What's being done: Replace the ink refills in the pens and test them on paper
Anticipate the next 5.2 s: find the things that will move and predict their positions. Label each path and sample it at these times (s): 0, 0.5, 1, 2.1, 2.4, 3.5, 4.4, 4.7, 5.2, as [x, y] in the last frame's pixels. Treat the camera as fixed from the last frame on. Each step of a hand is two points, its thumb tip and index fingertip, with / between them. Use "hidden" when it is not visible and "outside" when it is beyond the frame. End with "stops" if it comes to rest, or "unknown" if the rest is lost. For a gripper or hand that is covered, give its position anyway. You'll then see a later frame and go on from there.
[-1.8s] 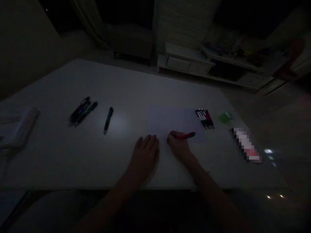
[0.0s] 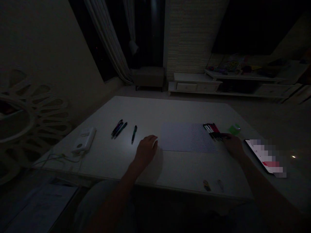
green pen (barrel): [135, 133] [135, 133] [137, 132] [177, 151] [173, 149] [173, 151] [172, 151] hidden hidden
black pen grip and tip section: hidden hidden hidden hidden hidden hidden [184, 152] [192, 151] [185, 151]
left hand: [156, 142]/[158, 138] [125, 131]/[122, 132] [139, 135]/[137, 137] [175, 153]/[176, 153] [171, 151]/[172, 151] [172, 154]/[174, 153] [173, 155]/[172, 157] [165, 157]/[166, 158] [166, 160]/[166, 161]
right hand: [224, 138]/[221, 135] [230, 138]/[227, 135] [215, 132]/[213, 129] [184, 146]/[186, 155] [183, 146]/[183, 155] [181, 150]/[181, 153] [187, 153]/[186, 152] [194, 153]/[193, 151] [184, 157]/[182, 154]

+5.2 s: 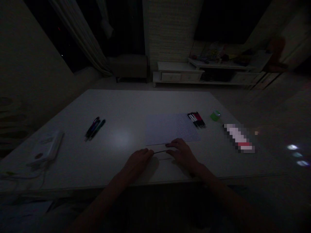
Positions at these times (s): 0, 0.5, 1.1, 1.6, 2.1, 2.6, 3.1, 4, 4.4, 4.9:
thin ink refill: [158, 152] [157, 152] [167, 157] [171, 152] [171, 151] [171, 151] [170, 151] [168, 154] [164, 153] [158, 152]
left hand: [151, 157]/[152, 157] [147, 157]/[149, 157] [156, 160]/[159, 159] [156, 159]/[159, 157] [156, 159]/[167, 155] [133, 150]/[134, 149] [161, 157]/[160, 156] [161, 157]/[162, 155] [159, 158]/[163, 154] [153, 156]/[154, 155]
right hand: [169, 150]/[167, 147] [176, 149]/[175, 148] [176, 157]/[175, 156] [181, 153]/[179, 153] [190, 144]/[189, 144] [198, 143]/[201, 146] [176, 152]/[178, 152] [173, 154]/[173, 155] [168, 153]/[169, 155] [174, 149]/[173, 149]

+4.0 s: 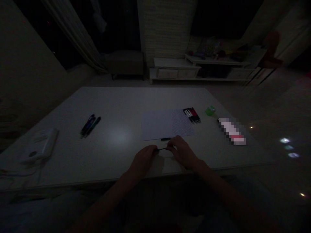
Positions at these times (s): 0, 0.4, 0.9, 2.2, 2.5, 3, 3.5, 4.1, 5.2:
black pen grip and tip section: [166, 139] [166, 139] [166, 139] [166, 139] [166, 139] [167, 140] [163, 145] [160, 148] hidden
thin ink refill: [163, 149] [160, 148] [154, 148] [155, 147] [155, 149] [153, 146] [154, 147] hidden hidden
small pen spring: hidden hidden [168, 144] [161, 145] [156, 149] hidden hidden hidden hidden
left hand: [156, 152]/[158, 150] [155, 153]/[158, 149] [148, 151]/[150, 151] [149, 151]/[151, 150] [151, 154]/[153, 152] [147, 150]/[149, 149] [148, 152]/[151, 150] [154, 152]/[155, 150] [154, 152]/[155, 149]
right hand: [168, 148]/[168, 149] [163, 148]/[164, 150] [169, 144]/[168, 144] [163, 145]/[161, 145] [158, 152]/[155, 149] [169, 142]/[168, 141] [166, 147]/[164, 145] [160, 146]/[160, 144] [161, 147]/[165, 154]

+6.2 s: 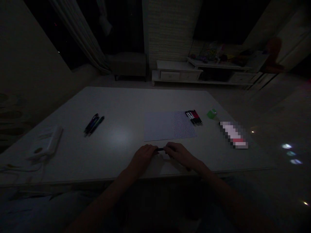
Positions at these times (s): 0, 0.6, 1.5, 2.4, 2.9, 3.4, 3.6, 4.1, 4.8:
green pen (barrel): [157, 150] [158, 150] [163, 154] [196, 120] [195, 120] [188, 130] [190, 130] [189, 131] [203, 117]
left hand: [157, 153]/[158, 150] [157, 153]/[158, 150] [157, 156]/[163, 148] [154, 151]/[158, 144] stops
right hand: [164, 148]/[167, 155] [165, 145]/[170, 158] [162, 159]/[161, 159] [202, 114]/[198, 125] [197, 113]/[194, 123] [175, 127]/[174, 130] [177, 130]/[175, 132] [176, 132]/[175, 136] [198, 122]/[201, 112]

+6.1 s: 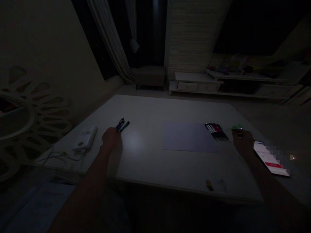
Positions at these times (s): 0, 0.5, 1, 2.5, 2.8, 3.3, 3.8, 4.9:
green pen (barrel): [124, 127] [183, 136] [179, 147] [175, 150] [174, 148] hidden hidden hidden
black pen grip and tip section: hidden hidden hidden hidden [186, 148] [195, 148] [187, 152] [191, 152]
thin ink refill: hidden hidden hidden hidden hidden [175, 148] [178, 157] [183, 164]
left hand: [122, 129]/[119, 135] [182, 149]/[184, 156] [179, 149]/[179, 147] [173, 151]/[175, 150] [171, 151]/[178, 146] [166, 152]/[168, 152] [168, 160]/[171, 159] [171, 165]/[175, 163]
right hand: [234, 131]/[234, 130] [182, 148]/[178, 147] [189, 144]/[190, 156] [185, 149]/[184, 151] [187, 151]/[187, 149] [195, 151]/[194, 149] [185, 158]/[184, 155] [190, 169]/[190, 164]

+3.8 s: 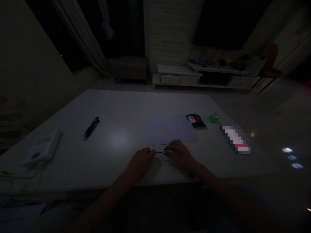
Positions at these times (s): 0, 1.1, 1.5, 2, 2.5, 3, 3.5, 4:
green pen (barrel): hidden hidden hidden hidden [152, 158] [156, 156] [156, 154] [162, 156]
thin ink refill: [161, 152] [166, 159] [170, 156] [171, 153] [171, 153] [170, 154] [170, 153] [167, 155]
left hand: [150, 157]/[154, 156] [154, 162]/[158, 159] [150, 158]/[154, 155] [153, 160]/[165, 155] [130, 147]/[130, 146] [157, 156]/[157, 155] [157, 155]/[158, 153] [162, 159]/[165, 156]
right hand: [167, 153]/[166, 150] [173, 163]/[172, 158] [180, 159]/[178, 159] [188, 148]/[187, 148] [201, 143]/[202, 144] [175, 154]/[176, 155] [177, 155]/[177, 155] [171, 157]/[169, 157]

